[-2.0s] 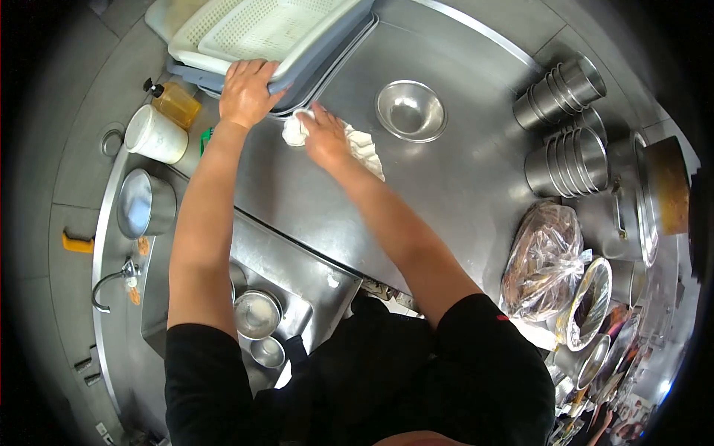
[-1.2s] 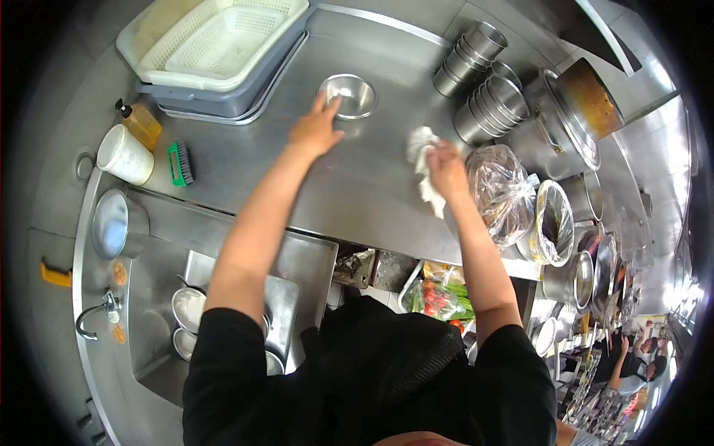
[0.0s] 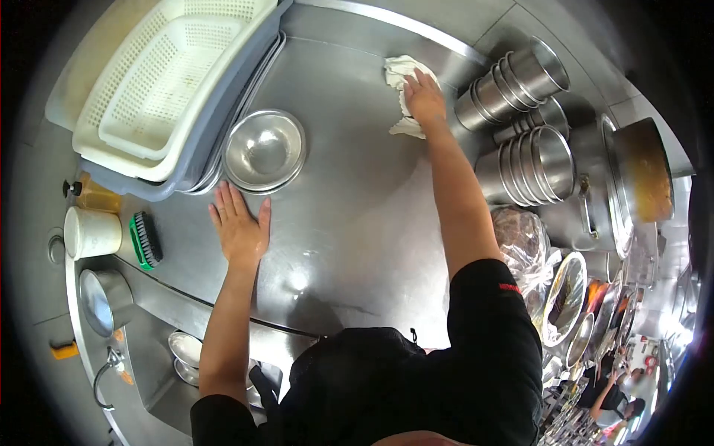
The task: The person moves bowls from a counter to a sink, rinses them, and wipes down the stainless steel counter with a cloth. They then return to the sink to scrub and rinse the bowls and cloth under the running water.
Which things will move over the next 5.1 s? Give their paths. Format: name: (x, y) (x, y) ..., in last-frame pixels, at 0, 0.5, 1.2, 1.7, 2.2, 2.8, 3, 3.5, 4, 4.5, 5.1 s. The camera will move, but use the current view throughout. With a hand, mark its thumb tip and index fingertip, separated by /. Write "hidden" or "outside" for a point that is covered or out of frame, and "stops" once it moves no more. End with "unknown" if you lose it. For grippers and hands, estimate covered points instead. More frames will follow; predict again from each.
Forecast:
white cloth: (406, 91) (449, 199) (417, 113) (388, 159) (386, 151) (462, 125) (460, 128) (437, 228) stops
tall stack of narrow steel cups: (511, 86) (511, 86) (511, 86) (503, 79) (360, 23) stops
stack of wide steel pots: (527, 167) (527, 167) (527, 167) (527, 167) (527, 167) (527, 167) (527, 167) (527, 167) (487, 126) (384, 75) (384, 75)
short stack of steel cups: (539, 119) (539, 119) (539, 119) (539, 119) (539, 119) (539, 119) (539, 119) (539, 119) (539, 119) (523, 119) (444, 76)
right hand: (403, 87)/(405, 73) (451, 214)/(458, 200) (404, 122)/(403, 106) (472, 110)/(490, 107) (372, 164)/(365, 145) (468, 101)/(485, 101) (456, 106)/(479, 110) (469, 210)/(483, 199) (507, 153)/(523, 144) (530, 119)/(543, 116) (445, 203)/(452, 183)

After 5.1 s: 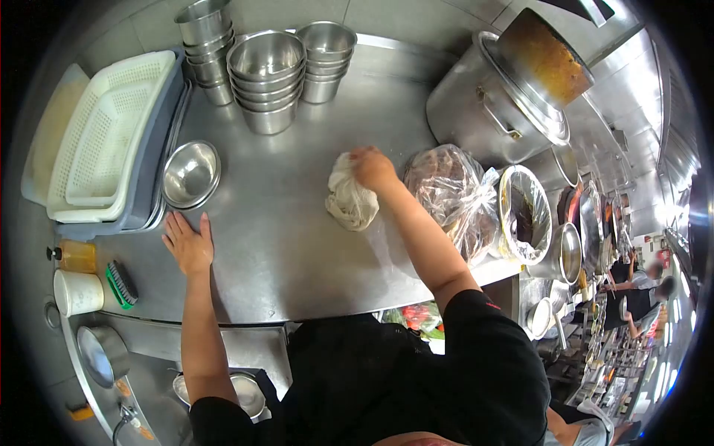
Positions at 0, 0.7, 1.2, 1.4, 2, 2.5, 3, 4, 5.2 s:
white cloth: (353, 193) (386, 99) (393, 121) (374, 163) (411, 286) (258, 257) (350, 241) (367, 222) (363, 217)
right hand: (352, 165)/(354, 147) (386, 84)/(393, 79) (390, 117)/(395, 116) (370, 157)/(380, 151) (405, 255)/(406, 236) (253, 268)/(238, 254) (341, 244)/(337, 222) (364, 235)/(360, 212) (365, 230)/(359, 208)

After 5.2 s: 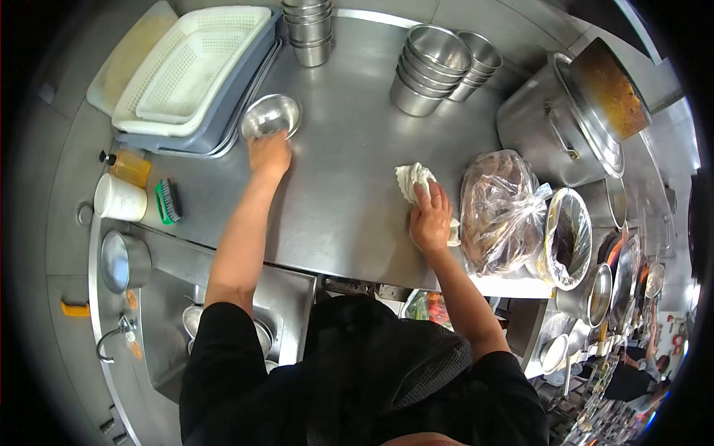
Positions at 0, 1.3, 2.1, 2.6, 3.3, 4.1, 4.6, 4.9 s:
white cloth: (422, 194) (499, 317) (515, 284) (507, 238) (462, 247) (472, 282) (532, 302) (541, 296)
small steel bowls: (271, 118) (232, 171) stops
clear plastic bag of meat: (501, 212) (501, 212) (499, 211) (365, 162) (308, 135) stops
left hand: (290, 143)/(283, 136) (381, 217)/(371, 190) (535, 177)/(530, 168) (394, 95)/(386, 86) (246, 203)/(237, 186) (333, 221)/(333, 209) (446, 261)/(447, 239) (445, 260)/(447, 239)
right hand: (420, 206)/(420, 184) (510, 316)/(510, 307) (516, 294)/(517, 284) (496, 234)/(514, 225) (479, 240)/(478, 227) (462, 288)/(461, 290) (527, 300)/(526, 299) (541, 291)/(539, 290)

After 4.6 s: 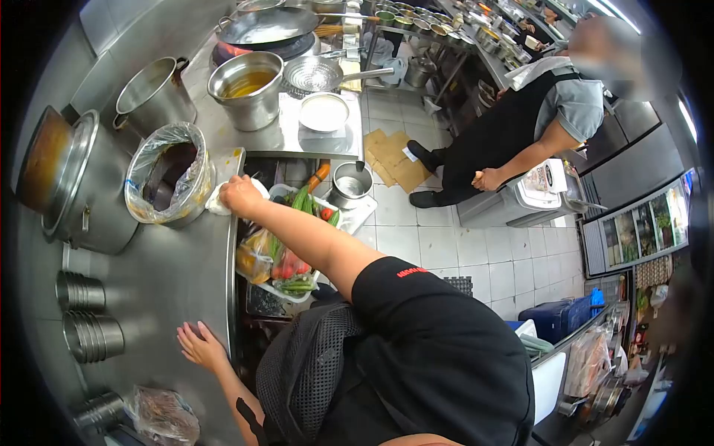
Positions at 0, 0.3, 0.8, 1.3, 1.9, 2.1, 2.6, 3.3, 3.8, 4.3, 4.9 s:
white cloth: (232, 196) (234, 175) (242, 152) (250, 152) (182, 247) (186, 251) (208, 387) (220, 357) outside outside outside
left hand: (199, 325)/(184, 325) (199, 326)/(183, 326) (198, 326)/(184, 325) (231, 400)/(238, 401) outside outside outside outside outside outside outside
right hand: (230, 205)/(229, 206) (227, 178)/(228, 179) (238, 148)/(237, 146) (244, 153)/(240, 149) (182, 244)/(173, 241) (180, 269)/(168, 249) (213, 386)/(207, 395) (212, 355)/(207, 361) outside outside outside

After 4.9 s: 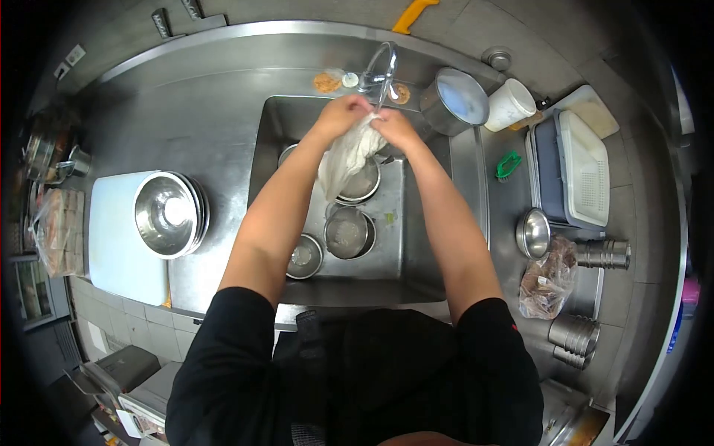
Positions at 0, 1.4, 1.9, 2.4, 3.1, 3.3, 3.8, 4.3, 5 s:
white cloth: (349, 151) (368, 138) (377, 114) (358, 145) (314, 213) (327, 188) (366, 194) (463, 256) (379, 219)
left hand: (369, 109)/(364, 110) (355, 102)/(369, 108) (364, 97)/(374, 97) (349, 120)/(355, 119) (295, 188)/(310, 191) (310, 171)/(327, 172) (403, 185)/(413, 191) (498, 251)/(480, 233) (405, 231)/(395, 217)
right hand: (371, 125)/(372, 111) (364, 103)/(363, 105) (361, 103)/(377, 101) (354, 115)/(358, 118) (389, 72)/(383, 78) (349, 135)/(356, 123) (416, 198)/(415, 199) (510, 274)/(508, 269) (432, 252)/(422, 237)

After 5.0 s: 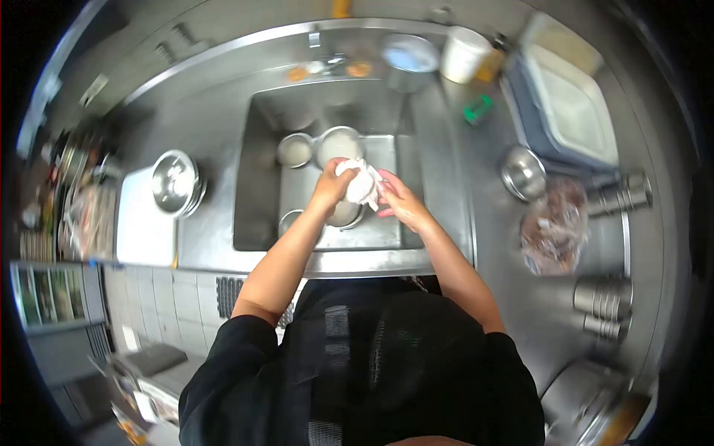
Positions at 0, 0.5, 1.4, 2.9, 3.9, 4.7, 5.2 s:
white cloth: (360, 182) (239, 84) (239, 84) (239, 84) (239, 84) (239, 84) hidden
clear plastic bag of meat: (553, 226) (553, 226) (553, 226) (554, 227) (559, 311) (259, 211) (187, 135)
stack of large steel mixing bowls: (177, 184) (177, 184) (220, 154) (488, 148) (508, 154) stops
left hand: (357, 169)/(351, 161) (156, 125)/(153, 126) (243, 173)/(250, 174) (469, 141)/(460, 142) (392, 161)/(391, 163) (184, 308)/(190, 310) (208, 366)/(214, 373)
right hand: (383, 183)/(379, 176) (290, 196)/(295, 190) (207, 151)/(217, 132) (588, 222)/(586, 222) (611, 301)/(613, 307) (267, 119)/(275, 123) (168, 79)/(171, 76)

